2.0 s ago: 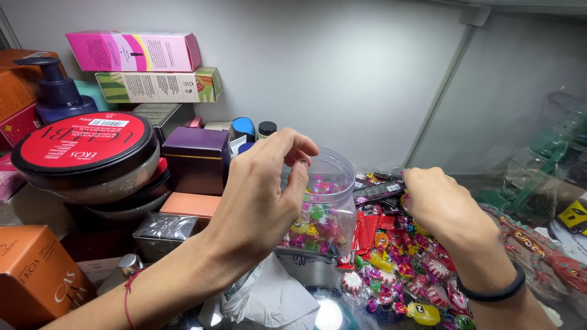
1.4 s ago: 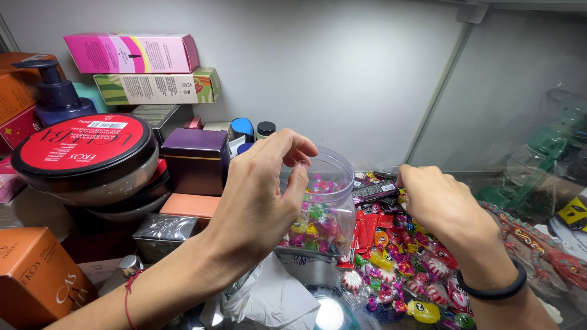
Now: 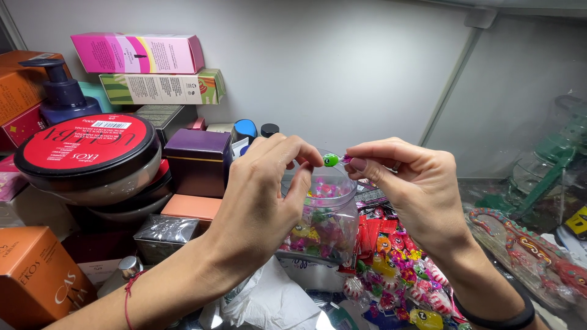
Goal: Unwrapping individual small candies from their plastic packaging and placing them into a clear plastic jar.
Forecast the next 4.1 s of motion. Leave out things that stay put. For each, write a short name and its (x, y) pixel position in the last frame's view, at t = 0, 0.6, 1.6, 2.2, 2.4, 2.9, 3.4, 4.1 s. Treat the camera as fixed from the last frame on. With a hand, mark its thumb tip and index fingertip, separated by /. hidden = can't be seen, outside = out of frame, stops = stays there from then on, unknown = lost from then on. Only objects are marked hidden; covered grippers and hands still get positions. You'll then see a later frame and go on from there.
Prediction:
red and white peppermint candy: hidden hidden hidden (406, 158) (377, 147) (339, 165) (338, 163) hidden
left hand: (303, 172)/(317, 170) (304, 172)/(317, 170) (305, 171)/(317, 170) (307, 169)/(315, 161) (319, 169)/(317, 159) (325, 173)/(315, 176) (320, 169)/(315, 178) (307, 173)/(316, 165)
right hand: (354, 165)/(349, 153) (411, 202)/(418, 210) (414, 220)/(417, 211) (397, 153)/(390, 153) (372, 152)/(379, 132) (350, 175)/(353, 158) (353, 169)/(360, 159) (388, 150)/(374, 152)

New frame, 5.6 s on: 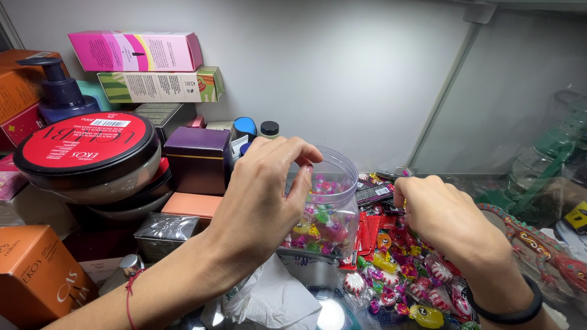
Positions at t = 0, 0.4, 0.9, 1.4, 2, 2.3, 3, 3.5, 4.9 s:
yellow oval wrapped candy: hidden (406, 163) (360, 146) (341, 159) (333, 165) (323, 168) (306, 228) stops
left hand: (306, 171)/(317, 166) (307, 171)/(317, 165) (321, 169)/(322, 144) (321, 168)/(326, 164) (328, 176)/(329, 166) (313, 170)/(320, 157) (316, 173)/(321, 171) (315, 173)/(320, 170) (314, 175)/(322, 164)
right hand: (426, 215)/(411, 214) (401, 150)/(400, 144) (377, 156)/(380, 143) (355, 174)/(355, 152) (350, 167)/(341, 159) (362, 160)/(354, 145) (418, 210)/(404, 210) (407, 213)/(407, 211) (393, 158)/(390, 140)

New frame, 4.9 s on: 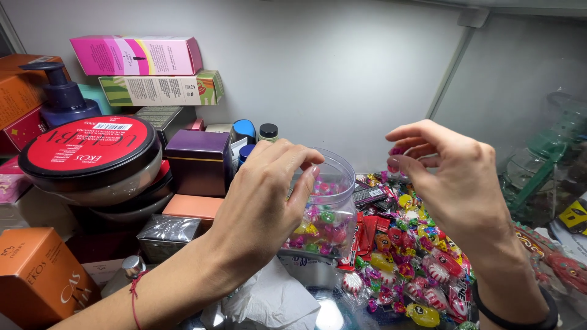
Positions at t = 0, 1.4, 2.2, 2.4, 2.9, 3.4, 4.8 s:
small red wrapped candy: (396, 159) (325, 151) hidden hidden hidden hidden hidden
left hand: (313, 175)/(321, 164) (315, 157)/(321, 150) (335, 188)/(354, 192) (427, 223)/(422, 230) (425, 246)/(419, 243) (423, 237)/(420, 247) (328, 186)/(336, 175)
right hand: (390, 158)/(386, 141) (342, 150)/(340, 143) (441, 158)/(443, 150) (453, 153)/(458, 145) (443, 155)/(444, 146) (439, 158)/(437, 152) (371, 193)/(364, 188)

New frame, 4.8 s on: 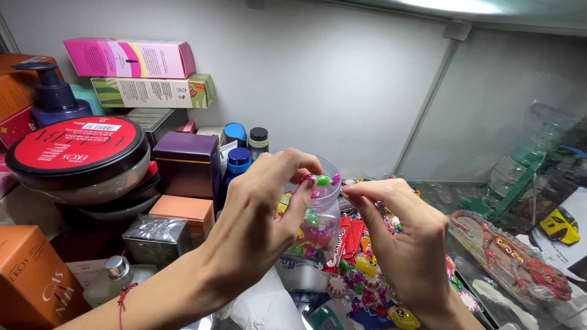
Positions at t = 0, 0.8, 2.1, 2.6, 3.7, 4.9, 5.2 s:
small red wrapped candy: hidden hidden (318, 141) (305, 164) hidden hidden hidden
left hand: (311, 188)/(318, 178) (307, 190)/(298, 191) (294, 180)/(282, 130) (279, 164)/(293, 155) (308, 189)/(306, 189) (305, 181)/(308, 178) (305, 171)/(294, 137)
right hand: (353, 196)/(347, 192) (353, 171)/(338, 168) (325, 140)/(320, 133) (318, 162)/(307, 155) (342, 181)/(342, 187) (329, 148)/(328, 143) (326, 132)/(330, 110)

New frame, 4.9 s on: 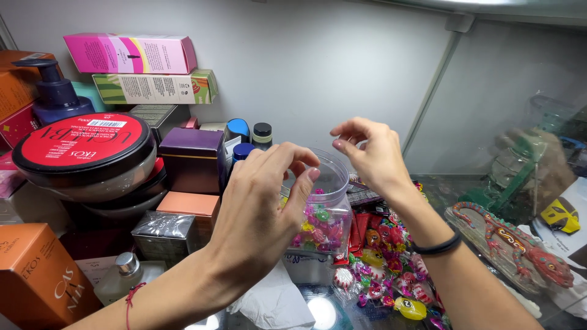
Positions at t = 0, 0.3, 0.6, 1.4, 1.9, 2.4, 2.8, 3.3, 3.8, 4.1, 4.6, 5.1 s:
red candy with pink wrapper ends: hidden (325, 135) (305, 149) (303, 152) (311, 157) hidden hidden hidden hidden hidden hidden hidden
strawberry-print wrapped candy: hidden hidden hidden hidden hidden hidden hidden hidden hidden hidden (324, 124) (306, 142)
left hand: (314, 175)/(317, 172) (313, 165)/(302, 131) (308, 159)/(309, 144) (292, 145)/(298, 151) (301, 161)/(305, 159) (319, 183)/(317, 183) (330, 188)/(309, 202) (333, 191)/(310, 202) (335, 194)/(308, 198) (335, 190)/(315, 188) (311, 167)/(294, 137) (300, 152)/(303, 149)
right hand: (334, 143)/(333, 137) (333, 126)/(337, 104) (320, 146)/(315, 131) (315, 155)/(308, 148) (332, 124)/(323, 121) (334, 175)/(335, 182) (331, 188)/(334, 193) (342, 203)/(341, 200) (342, 212)/(356, 193) (342, 184)/(341, 185) (343, 126)/(344, 112) (326, 145)/(323, 132)

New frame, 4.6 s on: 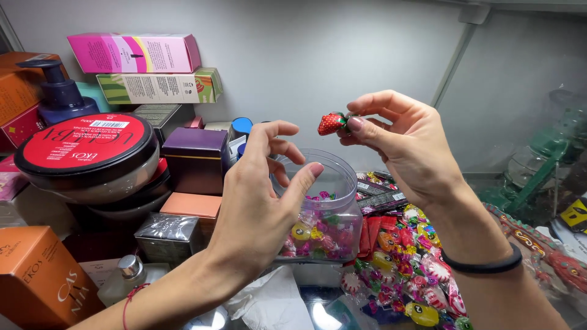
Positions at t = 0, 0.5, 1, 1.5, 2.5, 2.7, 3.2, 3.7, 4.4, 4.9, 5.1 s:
strawberry-print wrapped candy: (331, 123) (312, 142) (312, 158) (325, 193) stops
orange oval wrapped candy: hidden hidden hidden hidden hidden hidden (364, 163) (344, 124) (317, 145) (317, 144) (316, 149)
left hand: (317, 168)/(300, 136) (305, 152)/(309, 149) (315, 169)/(315, 153) (314, 183)/(317, 164) (315, 185)/(319, 165) (313, 184)/(319, 166) (315, 184)/(320, 165) (312, 175)/(304, 145) (295, 154)/(299, 152) (313, 157)/(306, 148) (297, 151)/(301, 159)
right hand: (350, 124)/(351, 110) (333, 145)/(330, 131) (345, 133)/(344, 118) (373, 148)/(360, 147) (355, 186)/(351, 186) (367, 184)/(351, 185) (370, 167)/(353, 159) (358, 114)/(366, 103) (332, 161)/(333, 135) (330, 148)/(321, 127) (333, 139)/(318, 134)

